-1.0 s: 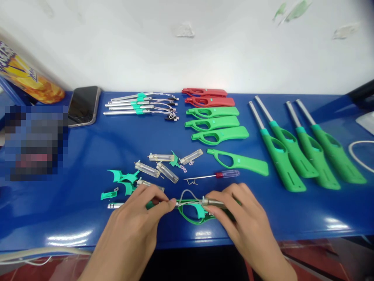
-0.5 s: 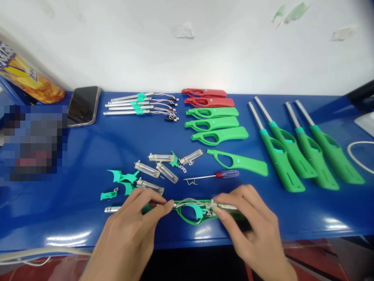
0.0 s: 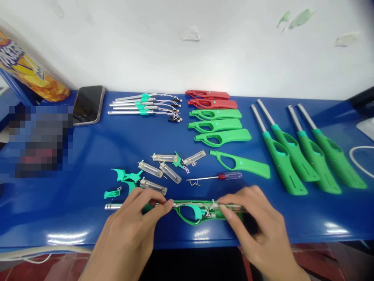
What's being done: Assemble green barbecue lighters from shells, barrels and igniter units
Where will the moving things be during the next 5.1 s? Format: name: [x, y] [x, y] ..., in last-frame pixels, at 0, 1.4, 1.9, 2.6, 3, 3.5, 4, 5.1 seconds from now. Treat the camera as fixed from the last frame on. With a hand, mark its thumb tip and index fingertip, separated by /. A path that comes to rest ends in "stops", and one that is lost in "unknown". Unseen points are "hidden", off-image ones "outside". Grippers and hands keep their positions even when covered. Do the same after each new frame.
green lighter body with metal barrel: [189, 212] [188, 211] [189, 211] [189, 212] [188, 211] [186, 225] [183, 245] [193, 219]
green lighter shell cover: [241, 164] [241, 164] [241, 164] [241, 164] [241, 164] [241, 166] [246, 200] [277, 205]
clear plastic fuel tank: [228, 206] [223, 206] [224, 205] [224, 207] [223, 206] [222, 211] stops
left hand: [148, 207]/[174, 204] [149, 208]/[174, 204] [149, 209]/[174, 204] [149, 208]/[172, 204] [144, 212]/[172, 200] [136, 237]/[169, 220] [130, 237]/[160, 212] [181, 216]/[189, 204]
right hand: [226, 205]/[220, 205] [223, 206]/[215, 199] [226, 209]/[216, 198] [229, 216]/[219, 213] [246, 206]/[237, 199] [251, 177]/[241, 159] [279, 215]/[255, 197] [273, 225]/[261, 195]

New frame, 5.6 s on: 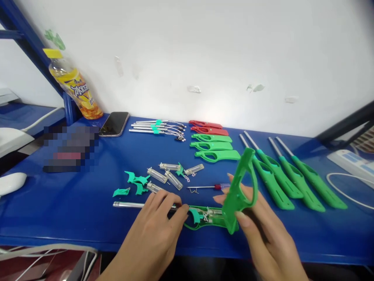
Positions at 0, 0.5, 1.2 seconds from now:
green lighter shell cover: [237, 191] [220, 187] [203, 185]
right hand: [237, 211]/[221, 194] [214, 208]/[213, 178] [200, 204]/[196, 177]

